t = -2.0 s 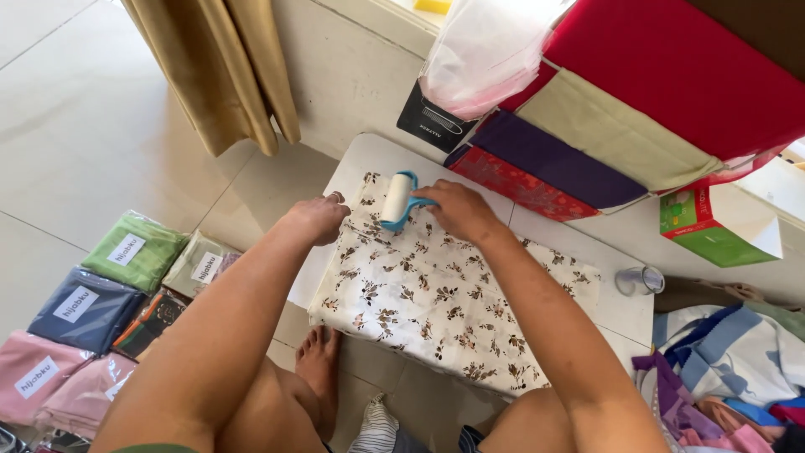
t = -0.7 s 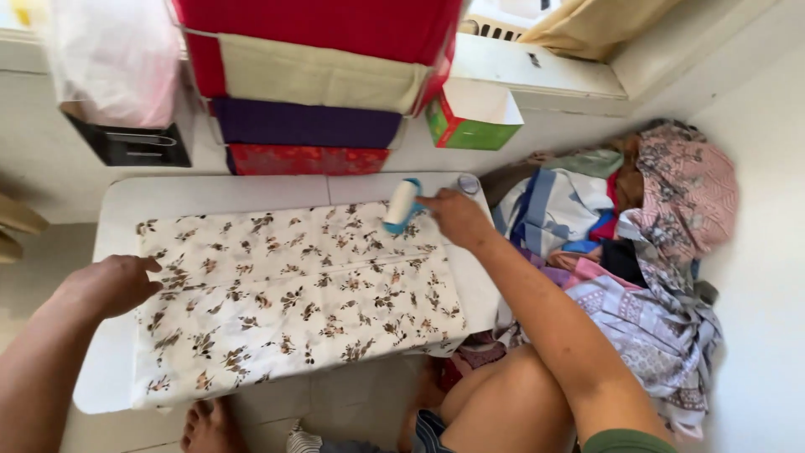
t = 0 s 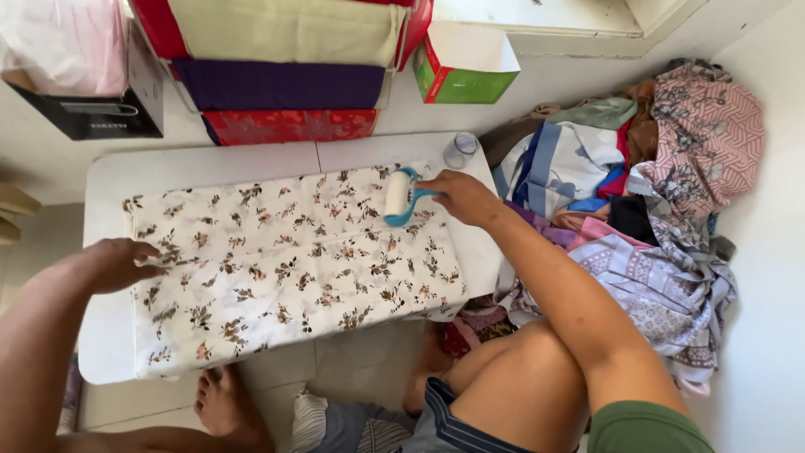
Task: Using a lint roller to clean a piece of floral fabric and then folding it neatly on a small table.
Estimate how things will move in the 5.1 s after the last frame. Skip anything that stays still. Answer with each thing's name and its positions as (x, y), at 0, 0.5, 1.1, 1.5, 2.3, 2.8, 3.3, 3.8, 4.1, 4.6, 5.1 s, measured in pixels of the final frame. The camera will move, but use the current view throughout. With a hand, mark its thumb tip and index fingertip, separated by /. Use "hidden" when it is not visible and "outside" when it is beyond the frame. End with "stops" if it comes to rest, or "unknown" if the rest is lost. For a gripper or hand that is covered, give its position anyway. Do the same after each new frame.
blue-handled lint roller: (404, 196) (452, 204) (472, 217) (398, 211) (410, 149) (457, 68) (469, 73) stops
left hand: (159, 273)/(157, 260) (157, 275)/(153, 260) (164, 276)/(162, 256) (168, 285)/(164, 259) (163, 283)/(161, 262) (177, 288)/(176, 267) (170, 280)/(173, 264) (170, 271)/(178, 255) (166, 268)/(176, 258) (160, 256)/(182, 260) (164, 265)/(178, 263)
right hand: (441, 200)/(420, 187) (484, 204)/(462, 193) (495, 208)/(470, 201) (428, 201)/(406, 198) (466, 165)/(446, 134) (478, 79)/(484, 66) (397, 203)/(395, 187) (399, 222)/(392, 214) (399, 226)/(402, 224) (410, 223)/(410, 224) (416, 222)/(413, 223)

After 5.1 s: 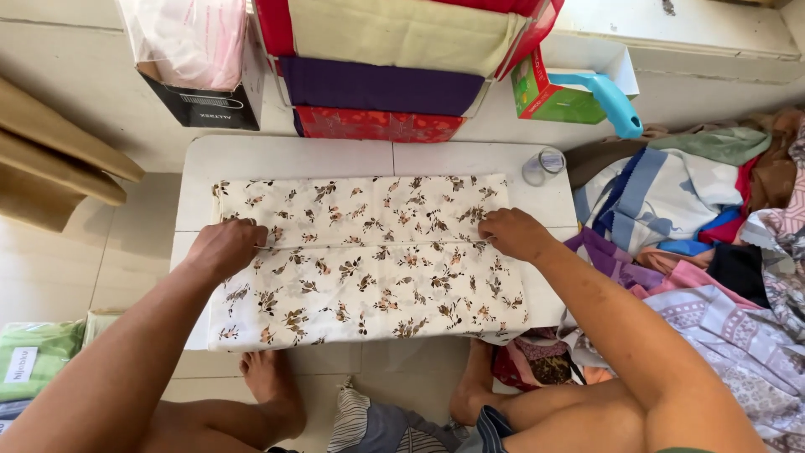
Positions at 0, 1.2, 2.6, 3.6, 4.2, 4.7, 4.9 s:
blue-handled lint roller: (597, 91) (597, 91) (498, 209) (464, 187) (318, 196) (224, 191) (305, 192)
left hand: (250, 246)/(262, 245) (245, 258)/(242, 253) (236, 257)/(234, 245) (222, 264)/(224, 235) (234, 267)/(235, 245) (234, 272)/(235, 256) (233, 275)/(233, 260)
right hand: (493, 238)/(489, 238) (577, 101)/(648, 70) (527, 225)/(531, 214) (503, 193)/(483, 181) (352, 187)/(332, 183) (267, 180)/(246, 183) (346, 186)/(326, 182)

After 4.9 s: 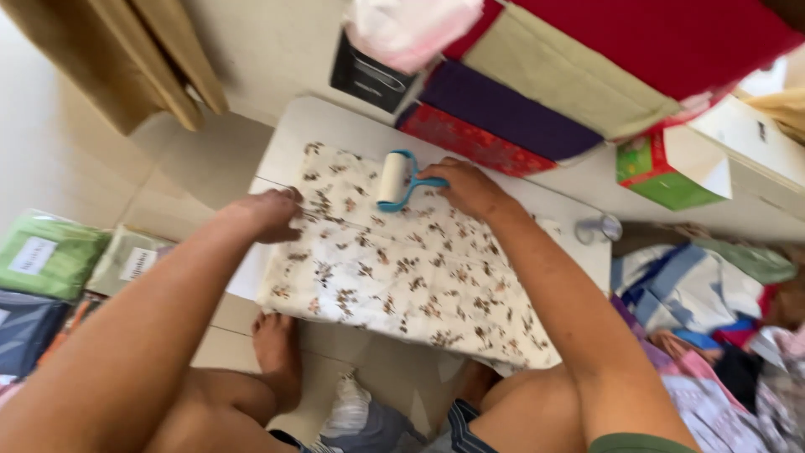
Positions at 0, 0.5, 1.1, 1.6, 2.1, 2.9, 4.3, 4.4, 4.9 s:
blue-handled lint roller: (400, 181) (579, 253) (584, 280) (466, 241) (306, 208) (386, 221) (566, 268) (554, 268) (547, 256)
left hand: (297, 235)/(297, 219) (288, 226)/(288, 213) (284, 234)/(287, 219) (288, 224)/(293, 212) (289, 188)/(308, 169) (278, 214)/(294, 205) (300, 215)/(302, 203) stops
right hand: (441, 190)/(421, 179) (620, 266)/(593, 247) (623, 289)/(600, 274) (506, 249)/(483, 237) (352, 218)/(327, 207) (427, 238)/(406, 222) (593, 297)/(592, 272) (576, 295)/(575, 272) (569, 286)/(569, 262)

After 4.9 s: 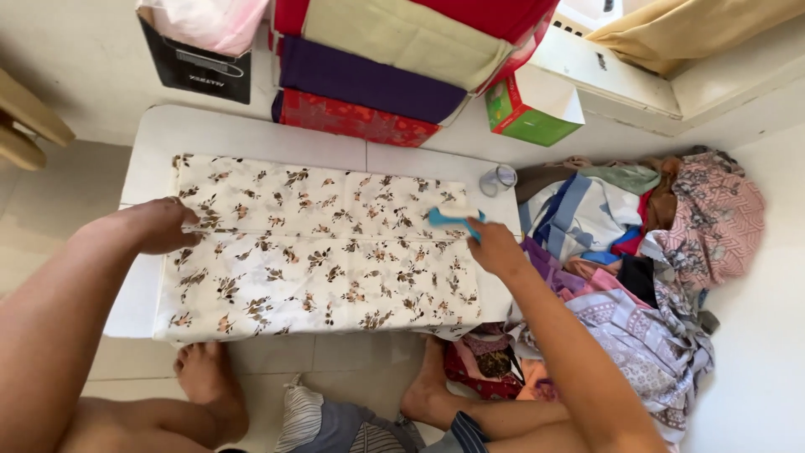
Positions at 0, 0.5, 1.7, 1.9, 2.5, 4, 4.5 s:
blue-handled lint roller: (450, 218) (412, 204) (213, 177) (241, 195) (476, 230) (527, 147) (543, 115)
left hand: (195, 238)/(195, 223) (199, 247)/(191, 232) (198, 252)/(197, 239) (190, 248)/(188, 236) (178, 244)/(179, 230) (186, 242)/(184, 226) (190, 249)/(189, 235)
right hand: (474, 239)/(470, 217) (442, 211)/(421, 199) (251, 173)/(221, 167) (280, 199)/(252, 186) (515, 236)/(490, 225) (566, 193)/(563, 166) (566, 128)/(585, 104)

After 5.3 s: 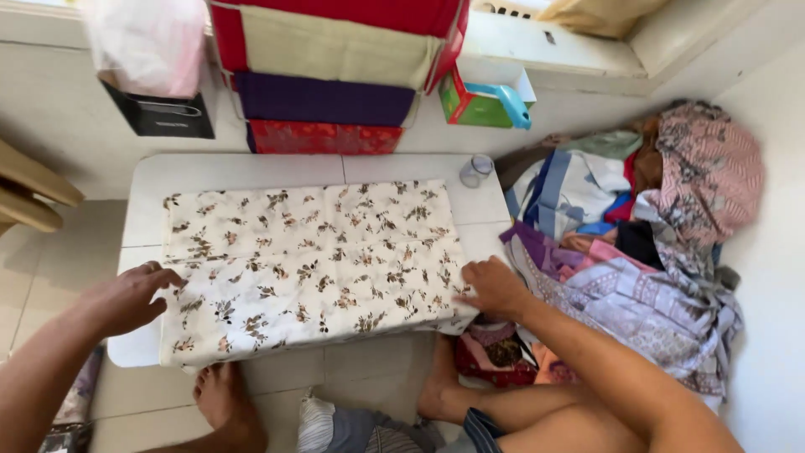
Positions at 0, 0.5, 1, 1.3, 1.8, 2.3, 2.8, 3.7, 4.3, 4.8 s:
white floral fabric: (314, 267) (317, 258) (316, 257) (308, 249) (311, 257) (316, 254) (318, 257) (311, 243) (304, 240) (312, 239)
left hand: (162, 299)/(177, 283) (172, 312)/(181, 301) (256, 282)/(276, 272) (356, 315)/(363, 262) (354, 330)/(368, 311) (322, 308)/(344, 294) (180, 199)/(208, 176) (199, 157)/(197, 136) (236, 249)/(221, 210) (229, 244)/(225, 195)
right hand: (458, 299)/(471, 281) (460, 321)/(469, 331) (453, 276)/(460, 265) (448, 269)/(436, 260) (469, 296)/(466, 291) (482, 317)/(473, 309) (445, 203)/(429, 184) (412, 165)/(415, 145) (403, 259)/(403, 218) (419, 265)/(411, 220)

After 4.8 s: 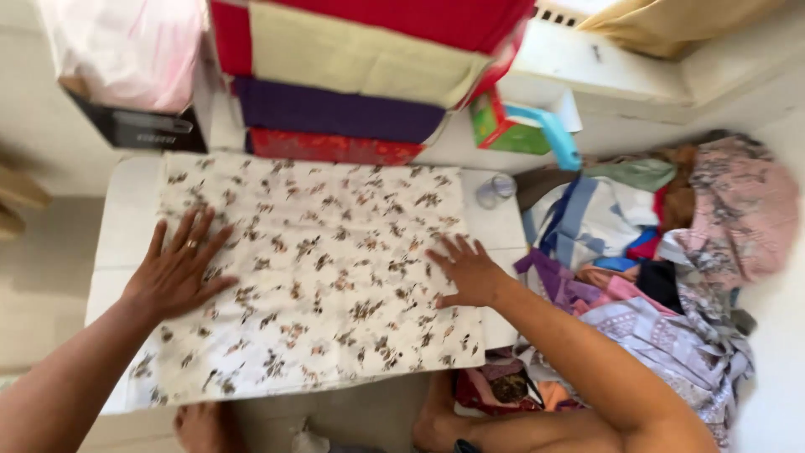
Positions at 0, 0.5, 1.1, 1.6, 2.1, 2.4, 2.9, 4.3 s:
blue-handled lint roller: (547, 126) (533, 121) (406, 257) (474, 240) (400, 245) (316, 254) (205, 260) (428, 264)
left hand: (232, 280)/(228, 225) (208, 359)/(208, 329) (162, 344)/(169, 316) (190, 359)/(188, 336) (169, 338)/(161, 320) (184, 325)/(174, 306) (170, 328)/(161, 313) (160, 328)/(171, 316)
right hand: (438, 300)/(429, 250) (542, 142)/(555, 97) (441, 257)/(423, 241) (505, 243)/(483, 230) (431, 240)/(410, 232) (347, 246)/(324, 239) (238, 251)/(212, 242) (464, 270)/(441, 253)

